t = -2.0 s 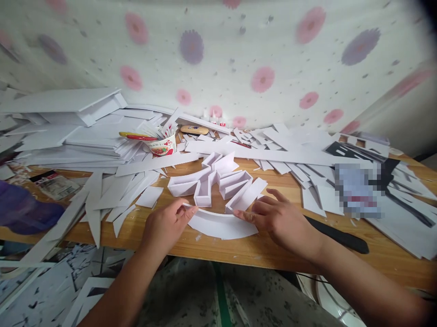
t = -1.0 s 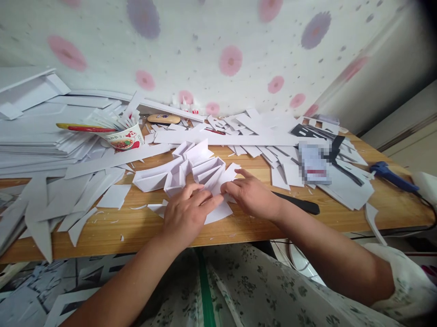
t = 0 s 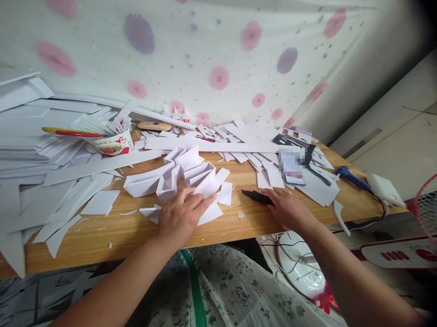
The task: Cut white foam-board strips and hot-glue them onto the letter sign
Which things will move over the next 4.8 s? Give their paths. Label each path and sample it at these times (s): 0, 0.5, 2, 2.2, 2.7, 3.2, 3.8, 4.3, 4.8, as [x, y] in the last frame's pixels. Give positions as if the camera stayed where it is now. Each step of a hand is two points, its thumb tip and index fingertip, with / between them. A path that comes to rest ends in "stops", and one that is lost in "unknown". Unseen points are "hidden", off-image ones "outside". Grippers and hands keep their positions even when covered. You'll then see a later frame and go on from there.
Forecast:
white foam-board strip: [195, 207] [200, 205] [198, 207] [198, 207] [198, 207] [199, 206] [206, 207] [203, 239] [185, 266]
black utility knife: [262, 198] [284, 223] [242, 206] [242, 206] [239, 198] [243, 191] [258, 198] [256, 203] [256, 203]
left hand: [200, 202]/[216, 194] [201, 204]/[215, 195] [203, 203]/[214, 196] [203, 203]/[213, 196] [204, 204]/[214, 197] [202, 204]/[215, 196] [203, 204]/[208, 204] [198, 228]/[200, 224] [203, 289]/[194, 233]
right hand: [270, 205]/[261, 192] [280, 222]/[268, 200] [226, 206]/[234, 208] [225, 207]/[233, 209] [223, 200]/[232, 205] [227, 191]/[235, 199] [261, 200]/[250, 191] [230, 218]/[226, 227] [204, 232]/[199, 241]

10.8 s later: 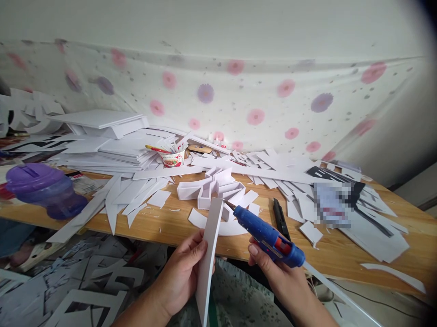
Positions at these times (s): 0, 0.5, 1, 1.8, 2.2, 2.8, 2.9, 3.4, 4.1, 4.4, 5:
white foam-board strip: [209, 259] [207, 258] [205, 255] [202, 253] [202, 252] [199, 249] [198, 248] [200, 248] [198, 245] stops
blue hot glue gun: [268, 237] [264, 238] [260, 238] [257, 240] [255, 242] [253, 244] [252, 245] [252, 249] [249, 251] [248, 254] [247, 255]
left hand: [210, 241]/[214, 237] [208, 239]/[214, 236] [206, 238]/[208, 235] [201, 238]/[205, 237] [203, 236]/[205, 237] [200, 232]/[203, 232] [199, 233]/[202, 232] [200, 232]/[202, 230] [198, 231]/[199, 228] stops
right hand: [249, 246]/[250, 248] [246, 245]/[250, 253] [242, 245]/[247, 254] [239, 247]/[244, 257] unknown

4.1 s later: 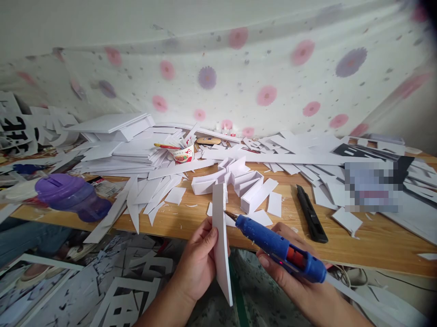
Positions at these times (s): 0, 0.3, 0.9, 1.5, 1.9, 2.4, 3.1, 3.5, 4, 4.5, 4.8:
white foam-board strip: [221, 242] [221, 240] [221, 239] [219, 238] [217, 233] [214, 228] [209, 225] [206, 220] [205, 218] stops
blue hot glue gun: [280, 248] [279, 251] [280, 253] [278, 252] [276, 252] [274, 257] [273, 266] [272, 267] stops
left hand: [220, 228]/[220, 223] [220, 226]/[221, 222] [220, 228]/[218, 222] [218, 226]/[217, 217] [216, 222]/[216, 216] [212, 218]/[210, 213] [207, 218]/[205, 211] [204, 213]/[202, 208] [203, 211]/[202, 205] [200, 211]/[200, 208] [198, 210]/[200, 206]
right hand: [262, 255]/[268, 264] [261, 258]/[272, 268] [262, 264]/[266, 269] [261, 261]/[273, 270] [260, 261]/[269, 269] [260, 265]/[267, 273] [258, 273]/[277, 286] [258, 278]/[275, 288] stops

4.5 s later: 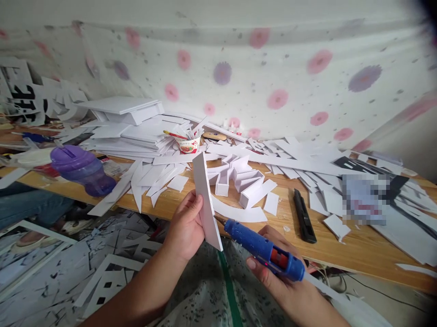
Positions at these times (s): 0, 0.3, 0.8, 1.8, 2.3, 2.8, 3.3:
white foam-board strip: [207, 203] [206, 201] [202, 196] [195, 188] [199, 188] [197, 186] [196, 185]
blue hot glue gun: [264, 249] [263, 251] [263, 252] [265, 260] [268, 258] [265, 256] [264, 257]
left hand: [205, 195]/[204, 194] [204, 194]/[204, 192] [201, 190]/[200, 188] [196, 183]/[194, 182] stops
right hand: [249, 258]/[263, 267] [249, 258]/[263, 269] [249, 259]/[262, 270] [251, 265]/[258, 273] [253, 265]/[264, 278] stops

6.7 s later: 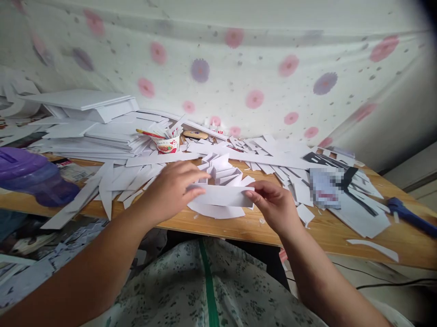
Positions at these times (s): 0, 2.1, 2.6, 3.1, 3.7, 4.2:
white foam-board strip: [222, 195] [213, 205] [215, 201] stops
left hand: [200, 185]/[205, 178] [186, 187]/[190, 185] [188, 188]/[191, 185] [188, 188]/[189, 186] [187, 190]/[188, 188] unknown

